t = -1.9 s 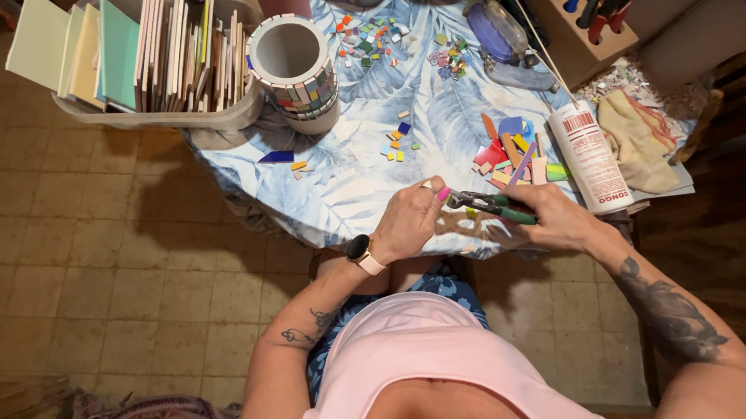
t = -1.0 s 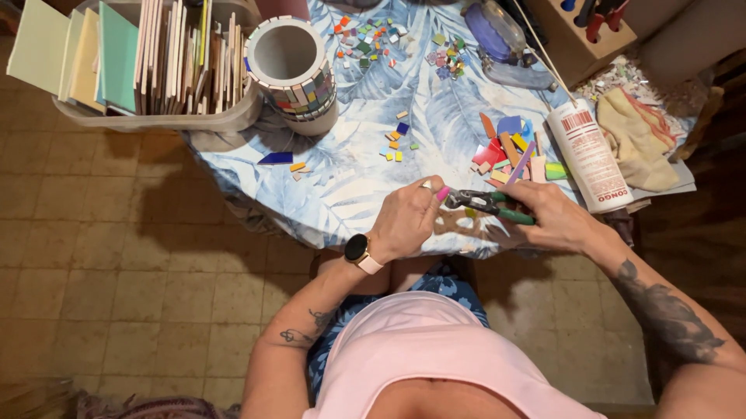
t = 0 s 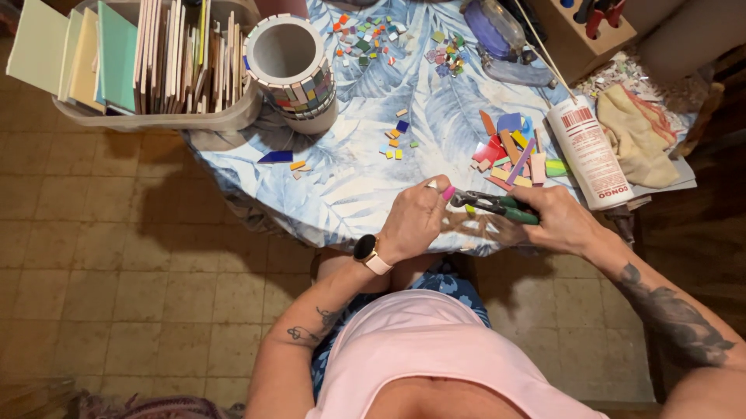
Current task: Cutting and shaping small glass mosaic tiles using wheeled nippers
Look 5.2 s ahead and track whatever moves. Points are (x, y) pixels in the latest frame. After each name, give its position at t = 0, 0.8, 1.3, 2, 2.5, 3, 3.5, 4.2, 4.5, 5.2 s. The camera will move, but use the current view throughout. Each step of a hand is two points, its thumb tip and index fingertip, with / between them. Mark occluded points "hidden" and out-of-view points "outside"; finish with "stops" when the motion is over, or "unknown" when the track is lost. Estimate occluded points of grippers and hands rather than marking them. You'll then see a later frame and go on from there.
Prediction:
green-handled wheeled nippers: (490, 204) (488, 202) (489, 202) (490, 203) (504, 169) (497, 157) (476, 161) (478, 172) (478, 174) (480, 180)
small lime-green glass tile: hidden hidden hidden hidden (435, 184) (433, 172) (427, 155) (441, 183) (444, 182) (435, 184)
left hand: (451, 188)/(444, 204) (449, 186)/(443, 201) (450, 187)/(443, 201) (447, 187)/(443, 203) (432, 190)/(443, 191) (426, 182)/(446, 176) (413, 157)/(447, 148) (431, 180)/(442, 182) (430, 181)/(440, 189) (434, 186)/(433, 202)
right hand: (518, 225)/(513, 213) (517, 225)/(500, 197) (515, 223)/(500, 195) (508, 225)/(502, 206) (475, 196)/(470, 188) (459, 188)/(463, 177) (432, 175)/(455, 161) (443, 184)/(456, 171) (439, 187)/(457, 168) (478, 206)/(474, 180)

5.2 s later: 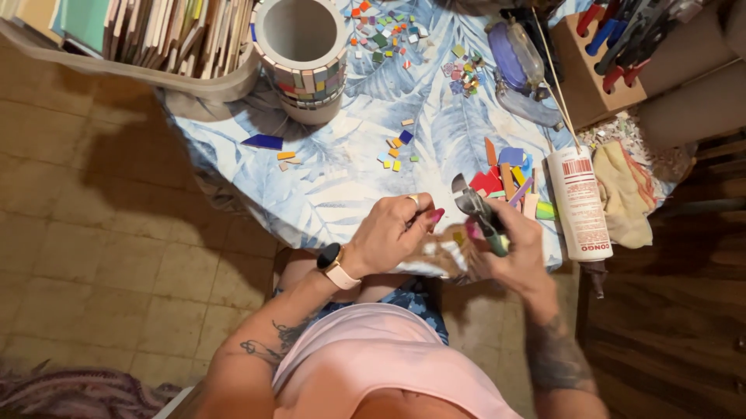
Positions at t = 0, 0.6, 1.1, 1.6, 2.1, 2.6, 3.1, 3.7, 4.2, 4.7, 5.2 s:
green-handled wheeled nippers: (479, 212) (471, 224) (472, 223) (480, 225) (480, 225) (480, 226) (479, 226) (481, 230) stops
left hand: (435, 212)/(429, 227) (420, 198)/(414, 219) (422, 200)/(415, 217) (430, 202)/(422, 221) (426, 202)/(420, 220) (428, 203)/(420, 220) (430, 206)/(422, 223) (431, 210)/(425, 224) (434, 209)/(425, 222) (439, 208)/(432, 220) (435, 207)/(432, 219)
right hand: (471, 237)/(473, 211) (483, 244)/(478, 214) (482, 247)/(477, 218) (491, 247)/(485, 218) (492, 250)/(488, 230) (493, 252)/(487, 227) (489, 254)/(482, 224) (497, 257)/(488, 234) (502, 256)/(487, 223) stops

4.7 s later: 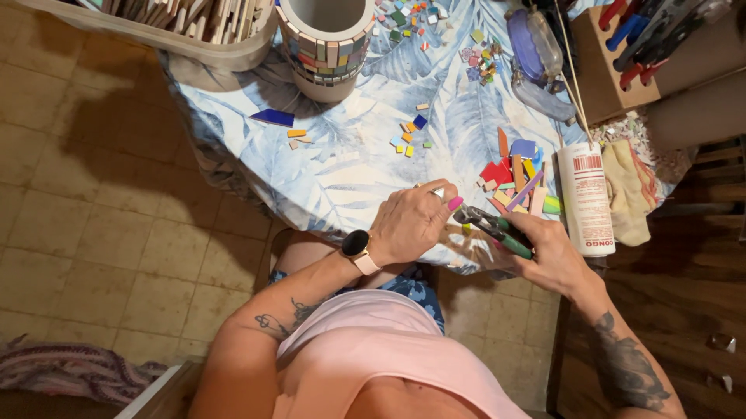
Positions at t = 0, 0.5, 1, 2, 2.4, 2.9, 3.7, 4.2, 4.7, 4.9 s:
green-handled wheeled nippers: (492, 227) (492, 227) (492, 227) (519, 198) (516, 195) (520, 198) (684, 265) (671, 261) (647, 246) (636, 244)
small lime-green glass tile: (458, 209) (457, 209) (443, 188) (418, 150) (410, 164) (414, 155) (420, 141) stops
left hand: (457, 199)/(446, 212) (453, 198)/(446, 210) (456, 201)/(450, 215) (408, 119)/(430, 137) (424, 165)/(422, 153) (434, 135)/(425, 130) (519, 257)/(501, 192) (488, 198)/(483, 179) (488, 192)/(486, 195) (485, 191)/(481, 194)
right hand: (513, 255)/(496, 221) (509, 251)/(496, 216) (505, 254)/(505, 236) (488, 212)/(478, 205) (488, 211)/(477, 204) (489, 215)/(479, 208) (627, 260)/(610, 244) (609, 255)/(602, 236) (590, 245)/(582, 225) (582, 244)/(578, 224)

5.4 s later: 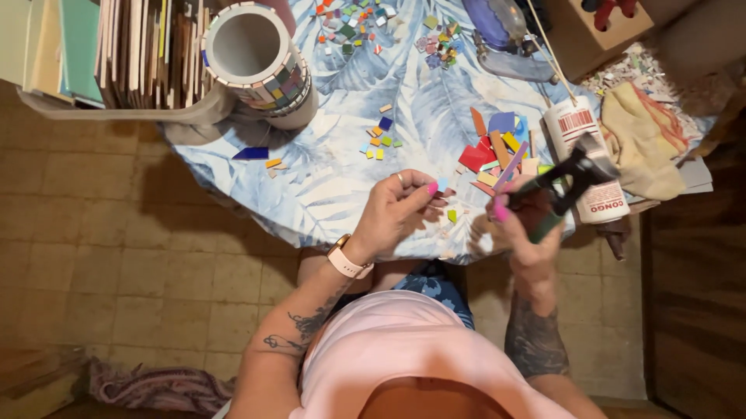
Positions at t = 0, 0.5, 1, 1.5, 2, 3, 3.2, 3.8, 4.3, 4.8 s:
green-handled wheeled nippers: (565, 184) (487, 200) (482, 190) (476, 185) (485, 181) (489, 199) (494, 200) (507, 190) (494, 201) (493, 200)
small light-blue glass tile: (439, 193) (448, 191) (440, 207) (440, 196) (423, 186) (437, 197) (443, 198) hidden hidden hidden
left hand: (439, 186)/(441, 187) (439, 197)/(442, 199) (440, 195)/(437, 204) (433, 191)/(436, 204) (417, 177)/(414, 197) (429, 187)/(429, 204) (437, 187)/(436, 204) (445, 187)/(441, 205) (445, 193)/(435, 200) (446, 190)/(434, 192)
right hand: (497, 207)/(505, 191) (450, 201)/(466, 192) (441, 212)/(451, 191) (443, 210)/(450, 185) (501, 197)/(490, 174) (517, 220)/(502, 198) (522, 223)/(516, 206) (518, 213)/(512, 186) (523, 227)/(503, 190) (525, 226)/(504, 191)

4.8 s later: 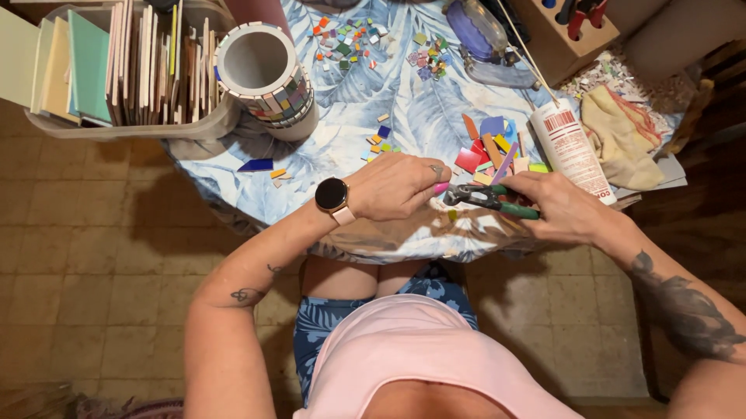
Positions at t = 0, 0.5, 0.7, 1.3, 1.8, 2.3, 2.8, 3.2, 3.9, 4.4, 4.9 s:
green-handled wheeled nippers: (487, 199) (488, 199) (486, 201) (490, 204) (494, 207) (496, 205) (496, 205) (497, 207) (544, 187) (550, 167) (604, 196)
small light-blue glass tile: hidden (444, 190) (443, 196) (447, 196) (454, 200) (454, 197) (454, 198) (454, 201) (397, 183) (363, 172) (363, 172)
left hand: (445, 188)/(433, 192) (442, 180)/(435, 198) (439, 187)/(436, 203) (444, 188)/(439, 203) (450, 192)/(446, 205) (450, 190)/(445, 204) (451, 191)/(448, 204) (451, 194)/(448, 206) (402, 164)/(391, 185) (356, 172)/(338, 169) (478, 271)/(434, 190)
right hand: (519, 222)/(496, 191) (518, 222)/(506, 203) (518, 222)/(507, 206) (522, 224)/(512, 209) (523, 231)/(521, 216) (525, 224)/(512, 203) (526, 226)/(508, 196) (524, 231)/(512, 211) (533, 211)/(531, 184) (513, 196)/(508, 175) (567, 206)/(556, 188)

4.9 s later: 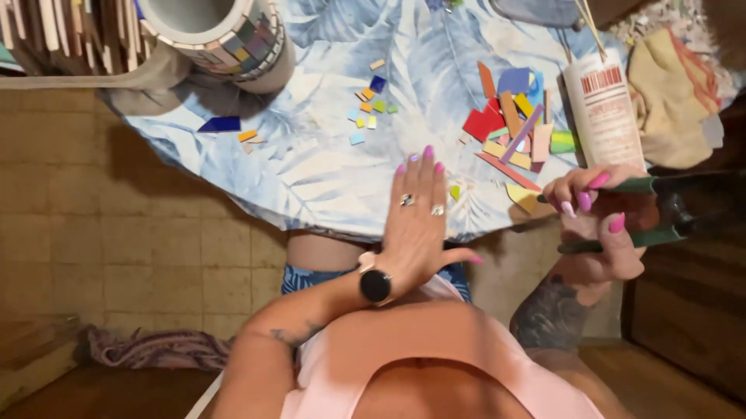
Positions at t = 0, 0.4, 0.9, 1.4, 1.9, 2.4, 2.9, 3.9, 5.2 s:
green-handled wheeled nippers: (664, 212) (661, 217) (621, 187) (590, 184) (653, 197) (717, 216) (721, 214) (688, 199) (722, 209)
small purple glass tile: hidden hidden hidden hidden hidden hidden (480, 148) hidden (351, 105)
left hand: (483, 258)/(440, 164) (481, 227)/(442, 146) (354, 157)/(343, 131) (341, 165)/(334, 142) (351, 142)/(342, 125) (454, 175)/(449, 159) (473, 149)/(469, 146) (378, 111)/(367, 108) (477, 166)/(479, 154)
right hand: (611, 219)/(599, 189) (598, 227)/(591, 197) (555, 210)/(549, 182) (525, 209)/(516, 181) (571, 215)/(564, 181) (623, 227)/(620, 190) (636, 222)/(617, 193) (605, 218)/(592, 183) (637, 223)/(632, 186)

